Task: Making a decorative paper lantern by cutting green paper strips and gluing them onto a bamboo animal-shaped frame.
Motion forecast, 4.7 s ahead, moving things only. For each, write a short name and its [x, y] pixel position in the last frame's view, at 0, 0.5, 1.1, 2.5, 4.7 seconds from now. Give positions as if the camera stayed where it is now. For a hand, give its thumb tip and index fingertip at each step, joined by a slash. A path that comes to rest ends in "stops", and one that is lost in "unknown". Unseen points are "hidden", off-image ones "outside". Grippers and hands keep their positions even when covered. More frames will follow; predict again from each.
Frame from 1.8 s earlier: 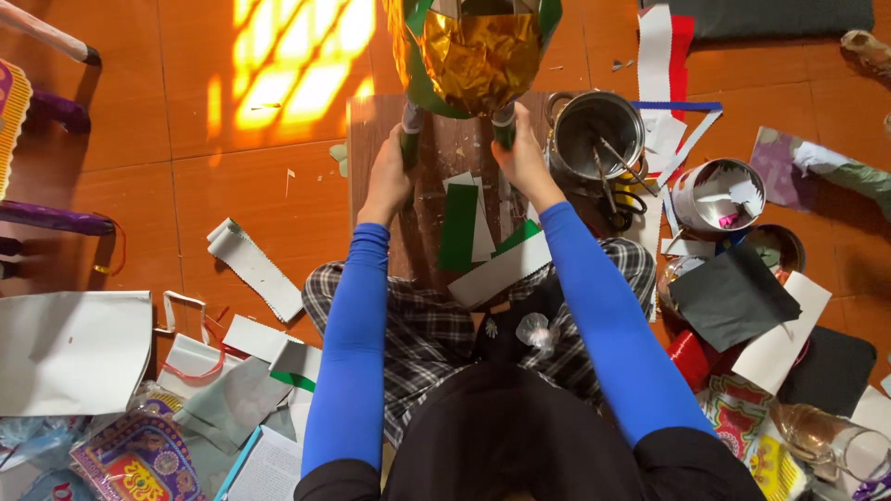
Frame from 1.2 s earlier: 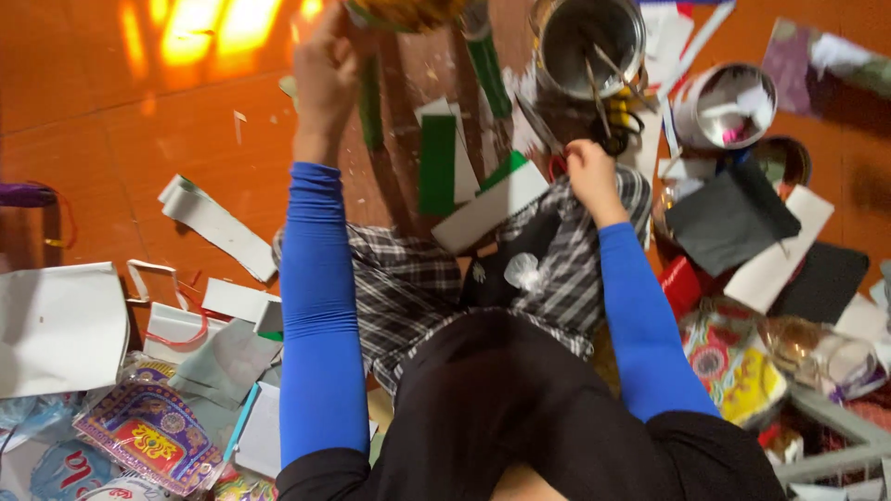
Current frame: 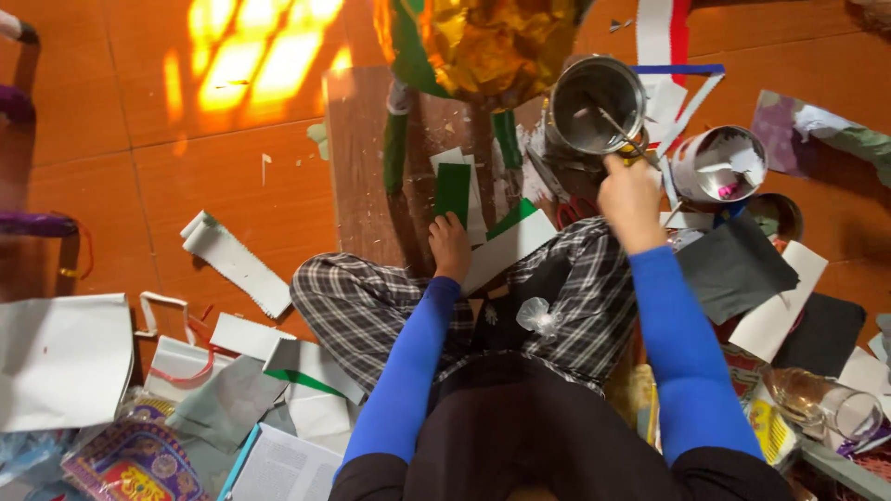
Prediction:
green paper strip with white back: [451, 195] [449, 196] [429, 211] [420, 207] [374, 165]
thin wooden glue stick: [613, 146] [567, 165] [551, 234] [420, 195] hidden
left hand: [452, 225]/[449, 217] [451, 220]/[443, 223] [435, 223]/[429, 214] [444, 242]/[432, 226] [398, 164]/[398, 155]
right hand: [607, 176]/[605, 160] [579, 189]/[569, 188] [551, 226]/[542, 225] [457, 220]/[445, 203] [409, 142]/[407, 125]

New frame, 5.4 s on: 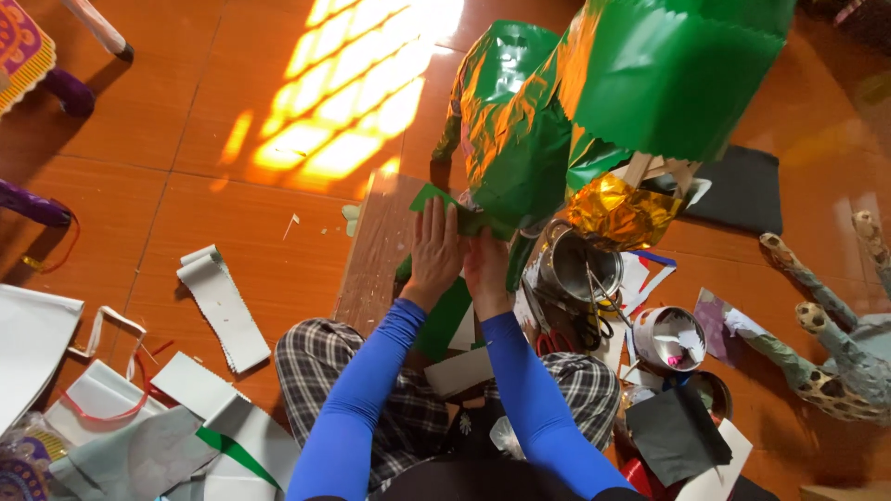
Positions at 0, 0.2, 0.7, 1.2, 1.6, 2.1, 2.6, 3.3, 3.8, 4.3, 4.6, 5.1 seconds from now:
green paper strip with white back: [459, 216] [464, 214] [469, 219] [473, 221] [486, 226] [474, 206] [469, 207] [487, 222] [495, 230] [485, 235] [472, 240] [454, 229]
left hand: [466, 236]/[451, 203] [464, 232]/[452, 198] [469, 230]/[461, 195] [473, 229]/[462, 196] [478, 228]/[472, 204] [461, 218]/[470, 210] [461, 207]/[465, 190] [478, 230]/[479, 207] [478, 238]/[475, 203] [470, 254]/[484, 217] [465, 242]/[469, 224] [459, 233]/[444, 206]
right hand: [488, 226]/[485, 209] [481, 235]/[484, 216] [490, 219]/[486, 197] [469, 228]/[471, 210] [484, 239]/[479, 224] [473, 229]/[476, 239] [478, 228]/[480, 212] [472, 215]/[468, 199] [487, 232]/[491, 208] [472, 234]/[486, 204] [470, 221]/[473, 205] [462, 222]/[458, 207]

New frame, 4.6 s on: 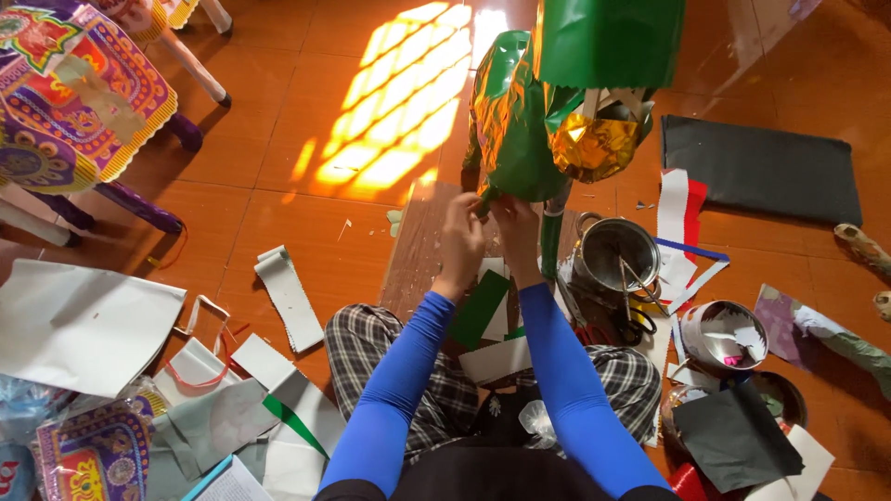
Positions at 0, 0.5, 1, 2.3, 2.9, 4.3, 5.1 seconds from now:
green and gold paper animal lantern: [526, 125] [526, 125] [529, 115] [547, 108] stops
white paper strip: [497, 317] [497, 317] [497, 317] [497, 317] [497, 317] [497, 317] [499, 290]
left hand: [483, 215]/[485, 198] [481, 212]/[465, 187] [475, 231]/[455, 194] [458, 319]/[455, 309] [462, 323]/[453, 307] [474, 340]/[457, 321] [472, 324]/[466, 308]
right hand: [492, 202]/[496, 189] [486, 205]/[483, 193] [542, 219]/[545, 207] [550, 305]/[550, 295] [638, 282]/[643, 273] [639, 306]/[615, 300] [516, 306]/[524, 292]

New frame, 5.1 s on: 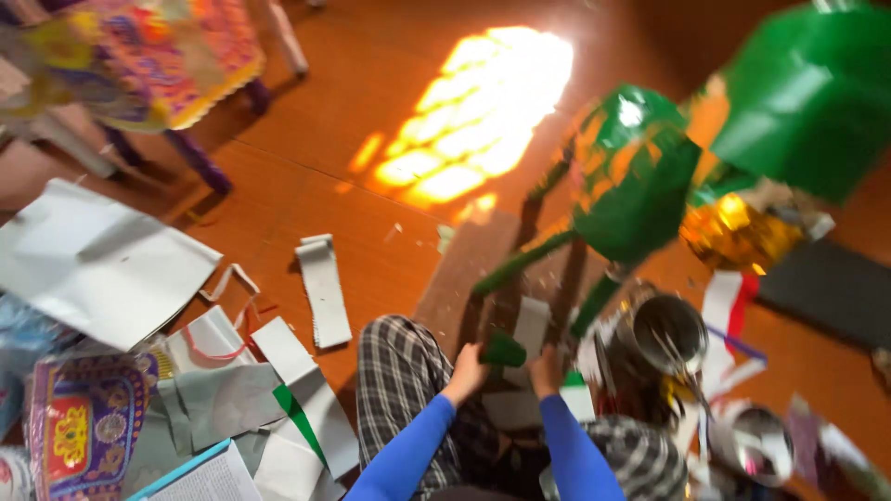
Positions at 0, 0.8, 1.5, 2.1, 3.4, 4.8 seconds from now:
green paper strip with white back: [503, 349] [492, 345] [494, 356] [468, 361] [462, 367] [370, 324]
white paper strip: [529, 334] [554, 354] [545, 377] [500, 376] [473, 398] [371, 342]
left hand: [492, 360]/[490, 342] [485, 355]/[497, 336] [487, 350]/[481, 347] [446, 352]/[459, 344] [453, 385]/[455, 351] [356, 363]/[352, 337]
right hand: [532, 356]/[543, 345] [538, 364]/[537, 357] [537, 382]/[536, 367] [492, 402]/[482, 388] [467, 401]/[462, 390] [558, 382]/[540, 359]

